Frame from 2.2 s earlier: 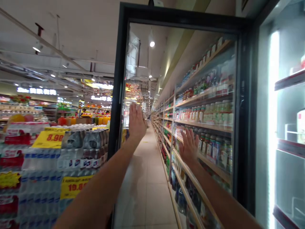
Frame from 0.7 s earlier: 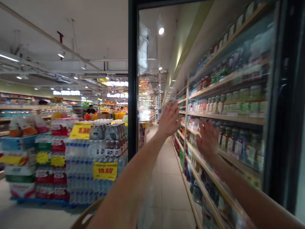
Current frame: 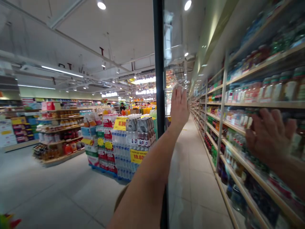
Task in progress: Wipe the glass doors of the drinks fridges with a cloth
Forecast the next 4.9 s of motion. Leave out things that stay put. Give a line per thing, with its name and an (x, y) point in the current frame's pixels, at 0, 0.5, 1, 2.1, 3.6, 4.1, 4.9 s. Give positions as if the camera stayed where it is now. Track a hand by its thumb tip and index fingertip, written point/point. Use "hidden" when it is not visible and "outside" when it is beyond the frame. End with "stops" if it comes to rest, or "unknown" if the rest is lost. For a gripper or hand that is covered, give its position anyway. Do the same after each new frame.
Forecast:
small white cloth: (179, 94) (228, 106) (203, 90) (216, 109) (221, 105) (209, 105) outside
left hand: (193, 104)/(192, 94) (217, 110)/(229, 97) (207, 101)/(212, 88) (209, 115)/(221, 104) (223, 118)/(221, 98) (197, 132)/(190, 111) (197, 131)/(190, 112)
right hand: (248, 130)/(253, 113) (249, 129)/(255, 112) (249, 128)/(257, 111) (249, 127)/(252, 111) (229, 124)/(231, 107) (210, 117)/(205, 110) (303, 119)/outside

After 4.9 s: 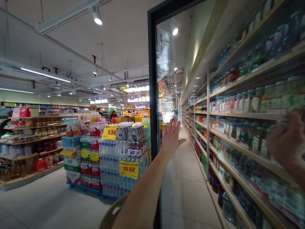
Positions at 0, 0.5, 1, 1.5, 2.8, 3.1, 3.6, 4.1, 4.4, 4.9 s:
small white cloth: (292, 122) (299, 108) (263, 106) (217, 118) (289, 122) (229, 141) (246, 149) outside (212, 167) (224, 161)
left hand: (186, 139)/(180, 122) (188, 146)/(181, 129) (190, 144)/(180, 128) (190, 142)/(181, 127) (191, 143)/(182, 129) (198, 158)/(186, 142) (189, 165)/(182, 149) (187, 165)/(182, 150) (187, 167)/(181, 151) (186, 171)/(180, 154)
right hand: (262, 128)/(270, 114) (266, 121)/(283, 106) (255, 121)/(257, 107) (227, 127)/(218, 117) (263, 138)/(265, 122) (237, 155)/(228, 142) (239, 163)/(235, 149) (265, 178)/(271, 165) (229, 181)/(217, 167) (225, 171)/(217, 158)

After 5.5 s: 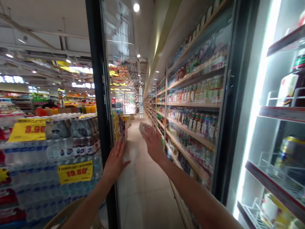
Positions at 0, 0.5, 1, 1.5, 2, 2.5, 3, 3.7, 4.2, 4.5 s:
small white cloth: (145, 130) (139, 152) (138, 163) (149, 147) (166, 127) (188, 125) (171, 137) (189, 120) (171, 129) (203, 119)
left hand: (130, 158)/(124, 143) (129, 157)/(124, 143) (126, 157)/(123, 143) (131, 157)/(127, 143) (139, 153)/(136, 137) (138, 151)/(136, 136) (136, 152)/(136, 137) (152, 150)/(149, 132) stops
right hand: (148, 147)/(142, 139) (146, 157)/(138, 152) (148, 161)/(138, 158) (158, 152)/(149, 148) (168, 142)/(159, 136) (182, 139)/(178, 129) (177, 144)/(171, 135) (184, 133)/(186, 122) (179, 135)/(175, 126) (193, 131)/(197, 120)

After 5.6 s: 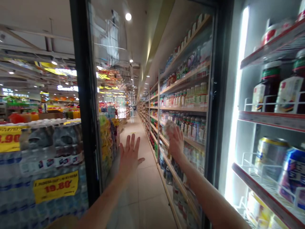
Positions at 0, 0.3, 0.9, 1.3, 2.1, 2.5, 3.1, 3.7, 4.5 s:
small white cloth: (171, 128) (157, 136) (186, 122) (182, 121) (158, 137) (151, 141) (142, 156) (113, 136) (108, 128)
left hand: (141, 155)/(139, 138) (141, 155)/(139, 138) (142, 156)/(139, 138) (142, 156)/(139, 138) (142, 158)/(139, 139) (142, 153)/(137, 138) (144, 153)/(150, 146) (118, 147)/(124, 136) (112, 139)/(116, 126)
right hand: (171, 138)/(167, 129) (166, 141)/(160, 133) (180, 134)/(183, 123) (174, 135)/(175, 125) (168, 143)/(162, 136) (153, 150)/(151, 140) (159, 141)/(158, 131) stops

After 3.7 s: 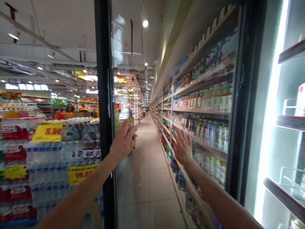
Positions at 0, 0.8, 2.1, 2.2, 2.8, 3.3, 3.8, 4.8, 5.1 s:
small white cloth: (132, 135) (127, 127) (129, 112) (150, 122) (141, 111) (151, 125) (156, 132) (152, 145) (145, 138)
left hand: (135, 146)/(141, 136) (130, 138)/(135, 125) (137, 115)/(136, 101) (146, 122)/(151, 110) (149, 117)/(150, 106) (149, 126)/(154, 115) (155, 130)/(161, 120) (148, 141)/(155, 133) (144, 140)/(150, 130)

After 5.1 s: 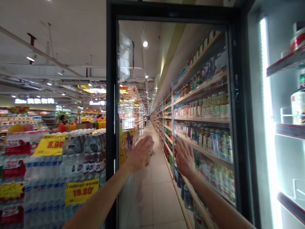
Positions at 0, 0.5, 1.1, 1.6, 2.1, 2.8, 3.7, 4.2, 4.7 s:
small white cloth: (148, 150) (152, 156) (149, 142) (156, 154) (149, 139) (159, 148) (168, 127) (194, 120) (200, 116)
left hand: (147, 152)/(153, 142) (150, 153)/(157, 145) (148, 144)/(153, 134) (153, 151)/(161, 143) (152, 146)/(157, 136) (159, 152)/(157, 137) (141, 148)/(143, 137) (139, 150)/(142, 138) (138, 149)/(142, 138)
right hand: (178, 155)/(174, 145) (178, 155)/(174, 146) (178, 155)/(174, 146) (179, 155)/(174, 146) (178, 155)/(174, 146) (163, 157)/(161, 144) (164, 137)/(164, 127) (187, 126)/(187, 118) (192, 123)/(197, 112)

